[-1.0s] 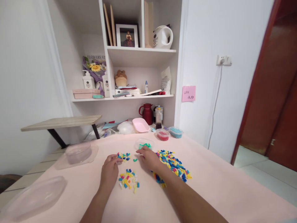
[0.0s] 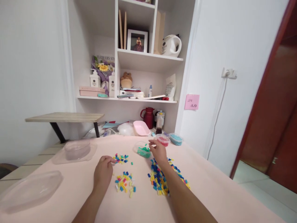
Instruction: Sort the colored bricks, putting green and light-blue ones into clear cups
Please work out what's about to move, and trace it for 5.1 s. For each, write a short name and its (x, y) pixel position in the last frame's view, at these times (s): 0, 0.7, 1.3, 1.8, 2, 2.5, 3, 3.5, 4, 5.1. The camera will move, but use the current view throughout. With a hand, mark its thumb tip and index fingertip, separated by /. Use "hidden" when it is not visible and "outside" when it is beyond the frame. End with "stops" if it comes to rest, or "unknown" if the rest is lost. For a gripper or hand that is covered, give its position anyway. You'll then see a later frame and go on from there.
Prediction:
small green brick: (132, 163) (133, 163) (147, 146) hidden hidden hidden hidden hidden hidden hidden
left hand: (108, 164)/(115, 163) (108, 164)/(115, 163) (107, 164)/(115, 163) (110, 170)/(118, 157) (112, 172)/(122, 160) (117, 166)/(121, 157) (116, 167)/(122, 160) (119, 168)/(125, 159) (117, 168)/(124, 167) (113, 167)/(120, 167)
right hand: (151, 145)/(149, 142) (135, 165)/(131, 165) (149, 146)/(147, 141) (132, 168)/(125, 160) (132, 168)/(124, 159) (130, 165)/(124, 160) (129, 164)/(125, 165) (132, 166)/(126, 155) (131, 163)/(125, 161) (136, 160)/(131, 161)

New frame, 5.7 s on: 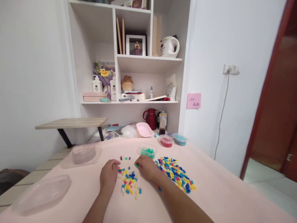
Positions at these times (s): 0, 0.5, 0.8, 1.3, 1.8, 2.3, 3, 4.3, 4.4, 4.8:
small green brick: (138, 165) (139, 167) (145, 151) (149, 150) hidden hidden hidden hidden hidden hidden
small green brick: hidden (137, 167) (137, 167) (137, 167) (137, 167) (137, 167) hidden (141, 172) (142, 172) (140, 169)
left hand: (114, 166)/(120, 165) (114, 166)/(119, 164) (113, 166)/(119, 165) (112, 165)/(119, 164) (119, 164)/(120, 157) (121, 168)/(127, 157) (118, 172)/(129, 164) (108, 166)/(115, 164) stops
right hand: (140, 167)/(134, 166) (141, 171)/(138, 169) (148, 154)/(146, 153) (150, 148)/(145, 144) (138, 165)/(132, 162) (139, 165)/(134, 164) (139, 164)/(134, 160) (144, 174)/(141, 172) (145, 174)/(142, 172) (145, 170)/(142, 169)

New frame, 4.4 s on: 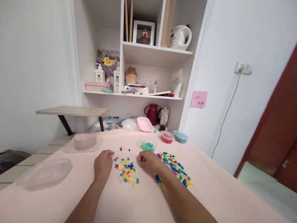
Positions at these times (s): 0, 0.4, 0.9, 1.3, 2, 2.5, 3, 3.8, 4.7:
large pile of mixed bricks: (174, 168) (174, 168) (174, 168) (174, 168) (174, 168) (174, 168) (174, 168) (169, 168) (166, 168)
small green brick: (139, 164) (138, 161) (147, 133) hidden hidden hidden hidden hidden hidden
left hand: (107, 155)/(114, 154) (106, 156)/(113, 155) (108, 157)/(113, 157) (108, 156)/(114, 157) (111, 154)/(112, 148) (120, 148)/(118, 146) (135, 160)/(138, 157) (123, 163)/(129, 160) (125, 161)/(129, 159)
right hand: (142, 166)/(139, 164) (142, 162)/(140, 161) (149, 134)/(147, 134) (155, 132)/(152, 133) (177, 151)/(178, 155) (183, 151)/(177, 149) (180, 151)/(174, 153) (174, 153)/(171, 148) (180, 155)/(175, 150)

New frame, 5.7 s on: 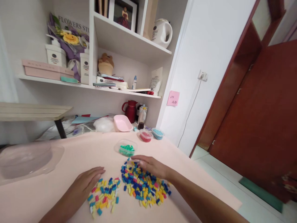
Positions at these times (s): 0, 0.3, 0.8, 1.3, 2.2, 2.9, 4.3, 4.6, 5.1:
small pile of mixed bricks: (103, 194) (103, 195) (103, 195) (100, 194) (99, 195) (98, 199) (86, 214) stops
large pile of mixed bricks: (144, 185) (144, 183) (140, 187) (132, 191) (136, 188) hidden (111, 193) (112, 191) (112, 191)
left hand: (98, 176)/(104, 173) (98, 176)/(104, 173) (97, 177)/(103, 173) (98, 174)/(104, 172) (95, 170)/(100, 171) (95, 173)/(102, 169) (81, 166)/(91, 160) (82, 167)/(87, 159) outside/(79, 193)
right hand: (141, 164)/(132, 159) (162, 180)/(156, 160) (139, 180)/(134, 162) (122, 176)/(114, 168) (151, 186)/(141, 161) unknown

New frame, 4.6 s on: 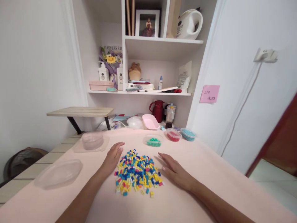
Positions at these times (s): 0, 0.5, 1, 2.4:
small pile of mixed bricks: (126, 180) (126, 180) (137, 176) (125, 175)
left hand: (122, 148)/(125, 145) (126, 199)/(121, 166) (137, 177)/(136, 156) (106, 154)/(110, 151)
right hand: (163, 168)/(159, 155) (164, 165)/(161, 151) (165, 166)/(161, 151) (166, 149)/(159, 150)

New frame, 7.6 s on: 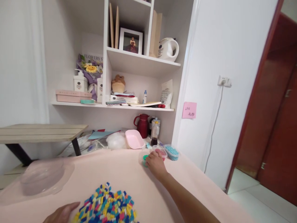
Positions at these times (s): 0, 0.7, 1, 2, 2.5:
right hand: (146, 162)/(145, 165) (146, 162)/(144, 154) (150, 171)/(145, 167) (153, 214)/(145, 196) (151, 212)/(145, 195)

